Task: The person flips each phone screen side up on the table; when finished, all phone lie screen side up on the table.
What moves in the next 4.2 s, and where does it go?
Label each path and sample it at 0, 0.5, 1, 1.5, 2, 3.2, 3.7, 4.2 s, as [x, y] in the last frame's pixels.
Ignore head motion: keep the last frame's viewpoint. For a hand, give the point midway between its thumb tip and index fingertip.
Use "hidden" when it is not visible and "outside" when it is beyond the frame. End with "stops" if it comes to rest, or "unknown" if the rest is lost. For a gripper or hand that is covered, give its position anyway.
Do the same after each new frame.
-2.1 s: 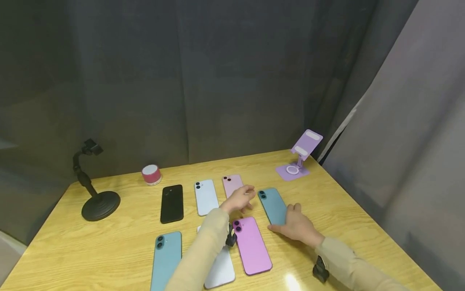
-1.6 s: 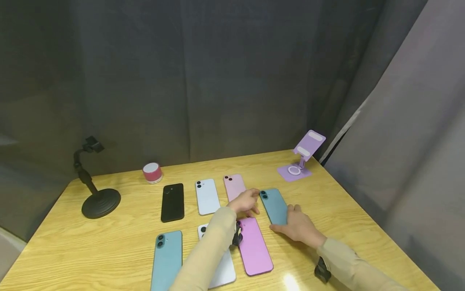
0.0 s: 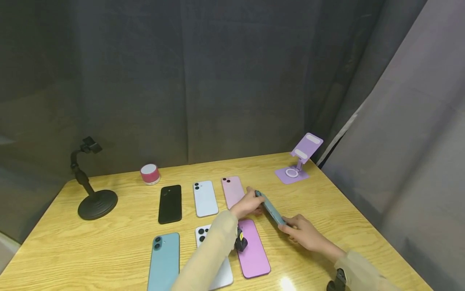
left hand: [263, 192] [271, 191] [275, 189] [270, 188] [267, 190] [268, 192] stops
right hand: [286, 218] [288, 219] [287, 224] [290, 221] [295, 223] stops

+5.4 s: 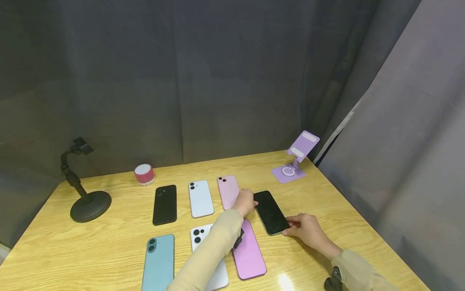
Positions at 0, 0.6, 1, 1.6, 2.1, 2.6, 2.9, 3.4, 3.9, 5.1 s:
left hand: [262, 201] [262, 200] [261, 200] [260, 200] [252, 189] [230, 189] [228, 186] [227, 183] [228, 179] [229, 177]
right hand: [290, 224] [289, 224] [289, 224] [289, 224] [287, 221] [260, 210] [247, 206] stops

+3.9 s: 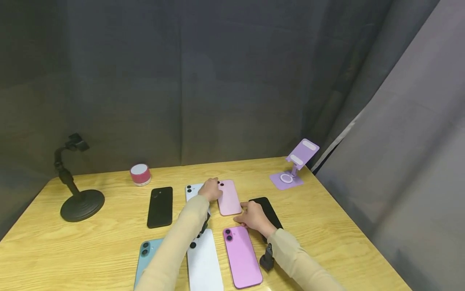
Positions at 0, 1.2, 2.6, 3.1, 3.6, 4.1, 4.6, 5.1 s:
left hand: [226, 183] [227, 181] [227, 186] [226, 179] [229, 178] [229, 177] [230, 178] [232, 174]
right hand: [245, 209] [243, 208] [237, 204] [234, 202] [234, 203] [234, 204] [235, 206] [238, 209]

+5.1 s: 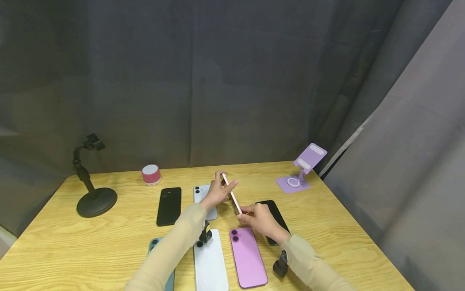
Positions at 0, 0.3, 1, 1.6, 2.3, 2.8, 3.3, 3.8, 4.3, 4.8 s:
left hand: [239, 176] [237, 178] [229, 182] [230, 183] [231, 184] [231, 186] [230, 189] [230, 192] [232, 193] [233, 198]
right hand: [244, 210] [245, 211] [251, 206] [252, 208] [251, 212] [251, 212] [251, 218] [252, 214] [251, 216] [252, 218]

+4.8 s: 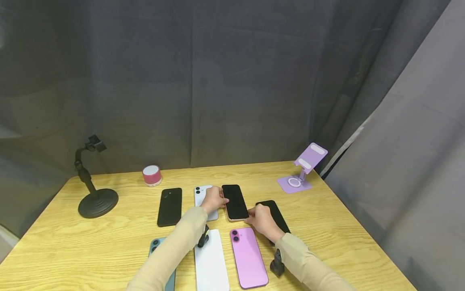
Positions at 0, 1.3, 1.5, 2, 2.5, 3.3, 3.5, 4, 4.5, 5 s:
left hand: [233, 198] [223, 189] [216, 187] [209, 189] [208, 188] [208, 189] [207, 191] [205, 192] [206, 190] [210, 192]
right hand: [252, 218] [245, 211] [233, 215] [221, 216] [220, 218] [220, 221] [221, 220] [221, 217] [216, 222] [216, 216]

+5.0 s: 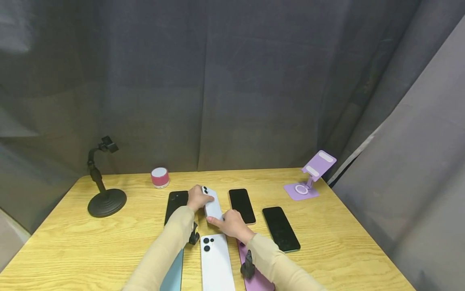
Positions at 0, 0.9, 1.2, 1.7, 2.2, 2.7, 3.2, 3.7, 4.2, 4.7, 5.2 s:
left hand: [217, 195] [217, 192] [215, 190] [217, 188] [214, 185] [212, 186] [208, 188] [210, 189] [211, 189] [212, 189] [211, 193]
right hand: [223, 220] [221, 220] [221, 220] [216, 219] [216, 212] [224, 207] [228, 210] [229, 214] [229, 215] [230, 216] [230, 224]

